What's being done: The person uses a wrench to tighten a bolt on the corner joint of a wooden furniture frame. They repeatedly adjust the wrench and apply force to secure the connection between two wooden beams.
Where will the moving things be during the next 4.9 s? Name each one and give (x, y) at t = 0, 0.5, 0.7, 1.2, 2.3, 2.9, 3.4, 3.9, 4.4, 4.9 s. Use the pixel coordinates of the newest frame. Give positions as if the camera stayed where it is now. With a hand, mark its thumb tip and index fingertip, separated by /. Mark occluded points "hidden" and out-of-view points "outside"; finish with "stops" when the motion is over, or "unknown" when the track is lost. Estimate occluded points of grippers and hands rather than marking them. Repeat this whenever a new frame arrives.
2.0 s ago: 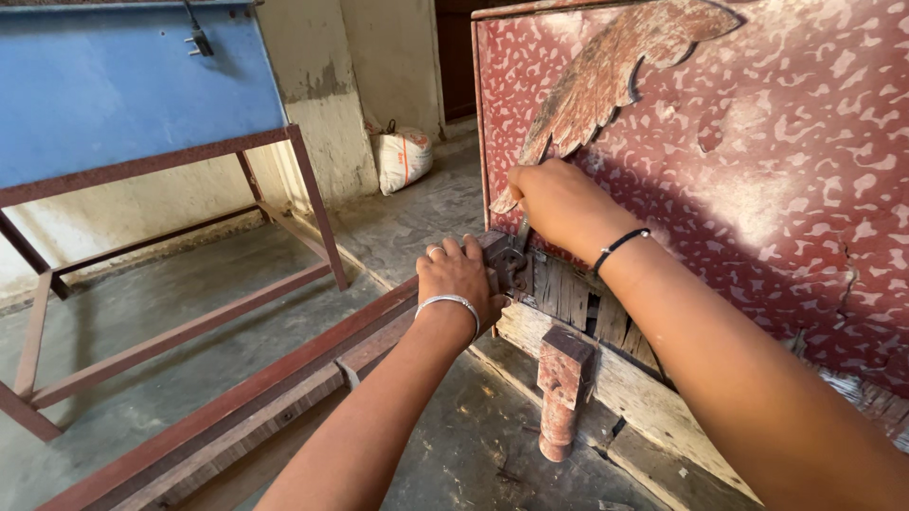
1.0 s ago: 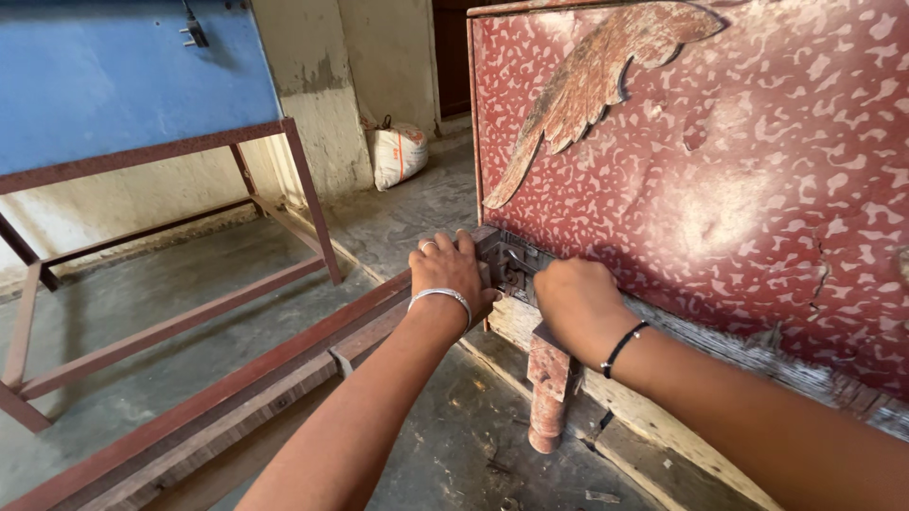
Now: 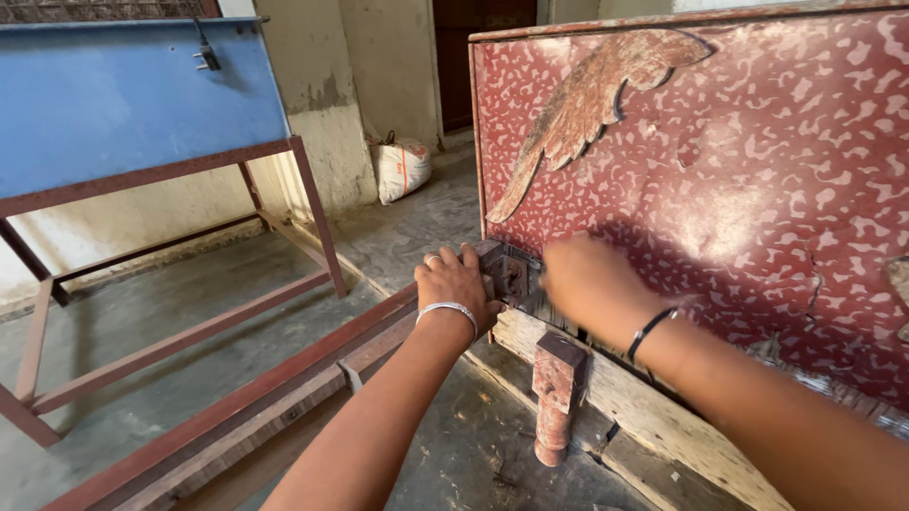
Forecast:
steel open-end wrench: (540, 280) (517, 232) (514, 238) (497, 239) (537, 305) (531, 265) (512, 238) (510, 237) (493, 236) (530, 291)
right hand: (549, 283)/(556, 281) (515, 215)/(524, 203) (511, 221)/(517, 203) (489, 212)/(476, 176) (551, 337)/(563, 349) (534, 243)/(548, 241) (507, 216)/(515, 209) (509, 209)/(512, 203) (480, 208)/(482, 194) (558, 317)/(561, 323)

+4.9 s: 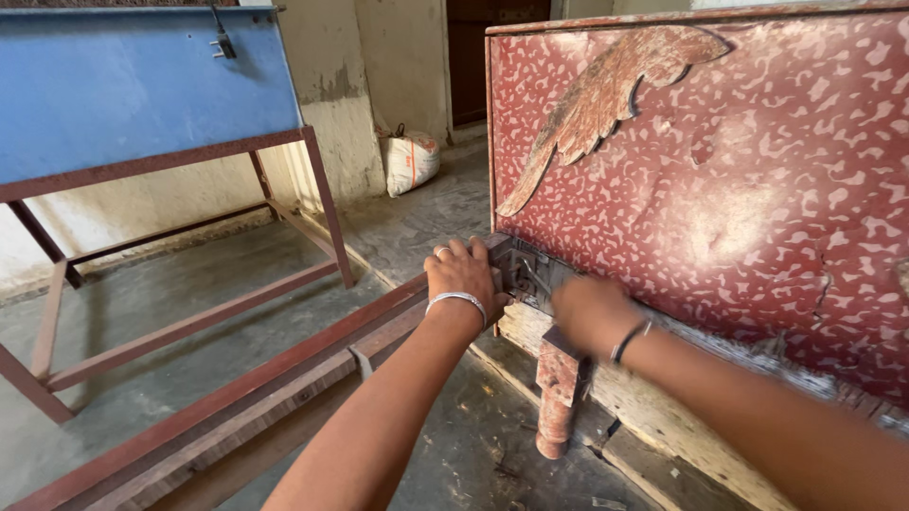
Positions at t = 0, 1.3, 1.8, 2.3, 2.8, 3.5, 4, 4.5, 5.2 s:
steel open-end wrench: (541, 285) (468, 453) (468, 453) hidden hidden (490, 420) (568, 350) (579, 256) (530, 239)
left hand: (508, 295)/(469, 242) (512, 290)/(480, 234) (467, 432)/(476, 413) (450, 479)/(452, 480) (456, 475)/(454, 472) (480, 430)/(480, 415) (522, 357)/(539, 315) (493, 282)/(460, 243) (488, 286)/(458, 244)
right hand: (567, 313)/(570, 318) (511, 354)/(516, 351) (496, 439)/(501, 425) (479, 472)/(473, 457) (483, 459)/(480, 458) (506, 422)/(527, 427) (580, 330)/(564, 324) (587, 225)/(581, 220) (542, 210)/(529, 194)

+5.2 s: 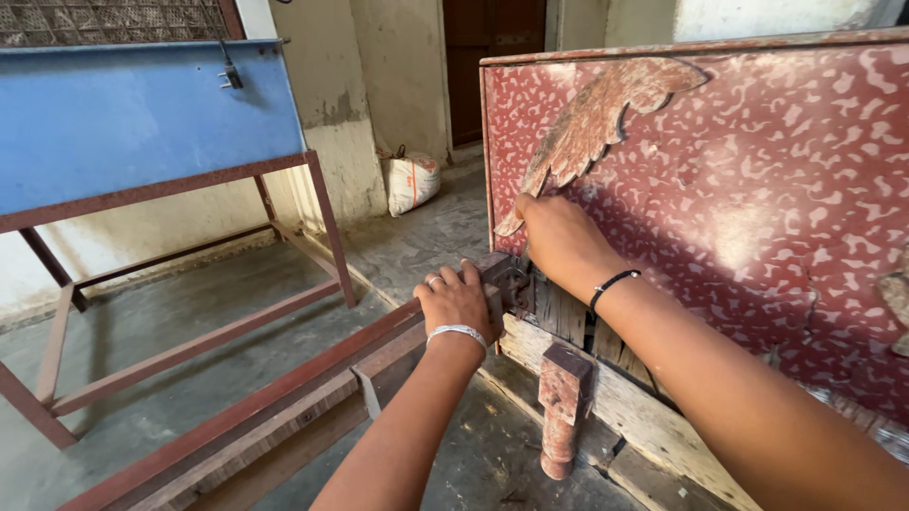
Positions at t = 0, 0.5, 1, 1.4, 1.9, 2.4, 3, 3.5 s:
steel open-end wrench: (525, 257) (514, 259) (536, 300) (544, 314) (543, 308) (561, 338) (538, 263) (526, 259)
left hand: (489, 304)/(459, 263) (493, 325)/(458, 263) (495, 330)/(460, 263) (495, 323)/(462, 259) stops
right hand: (539, 229)/(526, 215) (523, 217)/(511, 206) (574, 316)/(575, 322) (565, 343)/(564, 345) (566, 346)/(565, 344) (577, 327)/(575, 322) (558, 237)/(556, 233) (540, 221)/(535, 205)

